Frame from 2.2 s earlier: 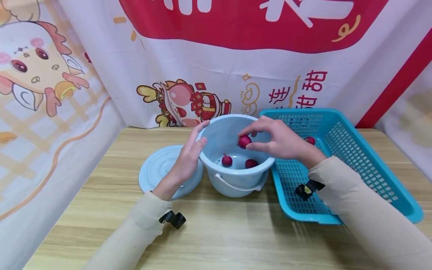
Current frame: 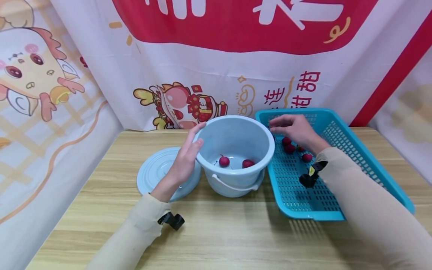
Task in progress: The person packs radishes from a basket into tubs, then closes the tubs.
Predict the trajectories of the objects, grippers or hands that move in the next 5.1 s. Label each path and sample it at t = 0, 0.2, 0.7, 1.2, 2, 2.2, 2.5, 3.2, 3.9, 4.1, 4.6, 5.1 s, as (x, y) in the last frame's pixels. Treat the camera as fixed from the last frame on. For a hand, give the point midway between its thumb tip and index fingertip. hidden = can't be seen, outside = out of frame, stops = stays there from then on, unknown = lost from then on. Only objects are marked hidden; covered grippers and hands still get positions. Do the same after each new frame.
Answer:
small red radish: hidden hidden hidden hidden hidden hidden (270, 128) (265, 111) (248, 121) (246, 124) (241, 133) (237, 140)
right hand: (266, 126) (266, 128) (267, 134) (267, 136) (267, 140) (265, 135) (263, 129) (260, 109) (243, 121) (241, 124) (236, 134) (233, 142)

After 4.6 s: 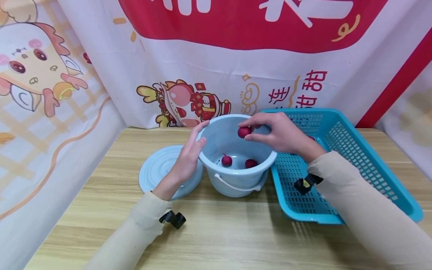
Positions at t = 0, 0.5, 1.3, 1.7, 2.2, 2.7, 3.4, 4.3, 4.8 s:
small red radish: (244, 132) (241, 139) (241, 146) (237, 156) stops
right hand: (240, 133) (236, 141) (235, 145) (236, 145) (240, 135) (264, 117) (279, 125) (286, 137) (284, 137)

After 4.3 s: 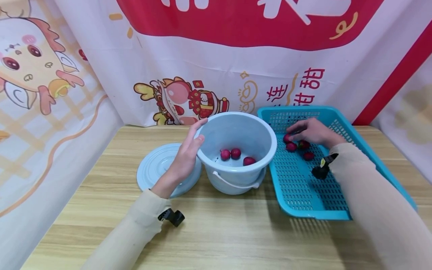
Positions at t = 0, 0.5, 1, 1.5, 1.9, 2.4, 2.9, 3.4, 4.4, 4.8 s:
small red radish: (288, 139) (288, 137) (288, 136) (285, 131) (282, 125) (276, 112) (262, 114) (252, 122) (242, 132) (241, 134)
right hand: (284, 135) (281, 135) (281, 133) (279, 128) (276, 121) (270, 110) (258, 111) (247, 121) (238, 132) (237, 134)

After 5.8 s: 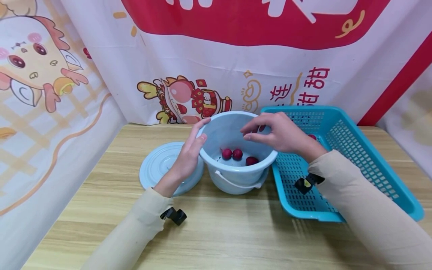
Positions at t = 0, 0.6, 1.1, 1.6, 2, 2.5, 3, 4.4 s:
small red radish: (295, 147) (295, 147) (295, 147) (295, 147) (295, 147) (295, 147) (295, 145) (286, 128)
right hand: (241, 135) (256, 121) (275, 114) (283, 119) (289, 123) (290, 133) (291, 141) (280, 126)

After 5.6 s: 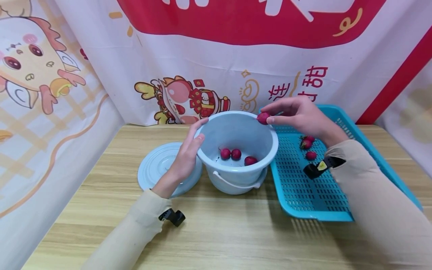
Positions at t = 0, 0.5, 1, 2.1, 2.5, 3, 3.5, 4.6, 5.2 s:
small red radish: (264, 118) (253, 124) (242, 136) (240, 142) (241, 147) hidden hidden hidden hidden
right hand: (261, 115) (250, 122) (240, 134) (237, 141) (237, 141) (238, 141) (240, 139) (291, 131) (300, 147)

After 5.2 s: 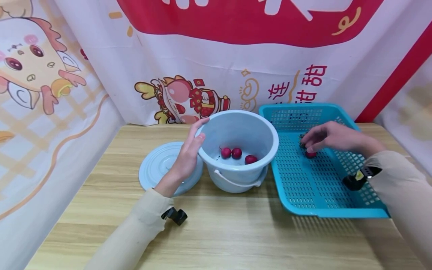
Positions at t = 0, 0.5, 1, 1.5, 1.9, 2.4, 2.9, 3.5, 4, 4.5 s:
small red radish: (311, 154) (310, 153) (309, 153) (305, 145) (298, 133) (285, 114) (261, 115) (240, 123) (235, 128) (234, 132)
right hand: (300, 146) (304, 149) (304, 152) (299, 145) (293, 132) (281, 113) (256, 115) (235, 123) (229, 128) (229, 133)

